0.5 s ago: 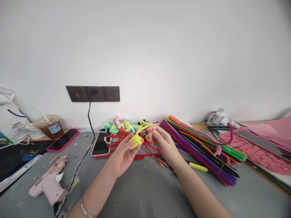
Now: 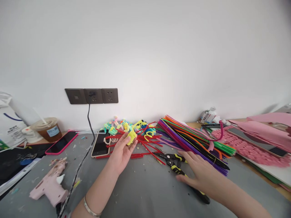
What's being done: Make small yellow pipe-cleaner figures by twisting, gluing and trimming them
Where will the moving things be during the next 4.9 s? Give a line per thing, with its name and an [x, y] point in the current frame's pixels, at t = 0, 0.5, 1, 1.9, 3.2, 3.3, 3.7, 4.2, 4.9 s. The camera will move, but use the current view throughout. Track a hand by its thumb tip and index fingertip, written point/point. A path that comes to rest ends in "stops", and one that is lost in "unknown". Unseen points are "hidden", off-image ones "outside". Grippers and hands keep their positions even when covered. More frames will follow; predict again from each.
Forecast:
yellow pipe-cleaner figure: [132, 136] [134, 139] [139, 142] [141, 147] [143, 147] [142, 146] [141, 143] [140, 142] [137, 142]
black and yellow pliers: [176, 164] [192, 163] [173, 160] [172, 161] [181, 156] stops
left hand: [129, 137]/[127, 133] [133, 139]/[131, 136] [139, 142]/[135, 140] [142, 144]/[139, 144] [144, 146]/[141, 144] [143, 144]/[140, 143] [145, 147]/[142, 140] [142, 144]/[140, 140] [140, 143]/[136, 140]
right hand: [177, 171]/[175, 154] [198, 172]/[196, 165] [173, 169]/[173, 157] [175, 169]/[173, 157] [151, 154]/[149, 139] [145, 152]/[141, 140] [144, 147]/[144, 142] [146, 144]/[147, 141] [146, 149]/[147, 154]

